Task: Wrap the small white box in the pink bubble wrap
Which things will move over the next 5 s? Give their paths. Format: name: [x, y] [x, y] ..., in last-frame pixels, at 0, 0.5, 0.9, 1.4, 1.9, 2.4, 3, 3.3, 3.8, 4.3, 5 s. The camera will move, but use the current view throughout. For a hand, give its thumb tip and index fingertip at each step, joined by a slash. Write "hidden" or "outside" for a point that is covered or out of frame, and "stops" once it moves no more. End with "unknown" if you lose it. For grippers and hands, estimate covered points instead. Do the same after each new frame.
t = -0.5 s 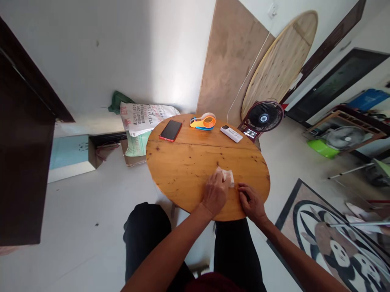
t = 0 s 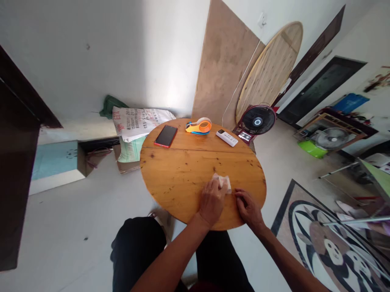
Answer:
right hand: [239, 197]/[236, 194] [233, 190]/[228, 182] [237, 190]/[234, 184] [237, 186]/[234, 181] [234, 175]/[231, 170] [227, 173]/[225, 177] [229, 184]/[225, 182] [230, 186]/[226, 183] [237, 185]/[236, 185] [231, 186]/[225, 182] [238, 190]/[236, 187]

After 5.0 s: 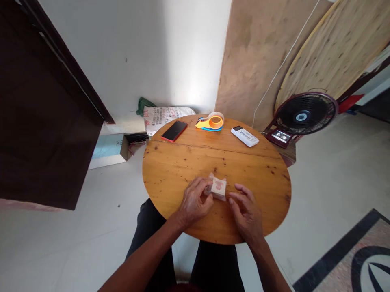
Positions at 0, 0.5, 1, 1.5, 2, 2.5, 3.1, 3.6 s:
right hand: [233, 200]/[230, 195] [226, 193]/[227, 181] [221, 188]/[219, 179] [224, 186]/[217, 184] [223, 190]/[217, 186] [231, 195]/[227, 190] [223, 191]/[216, 184] [234, 202]/[229, 194]

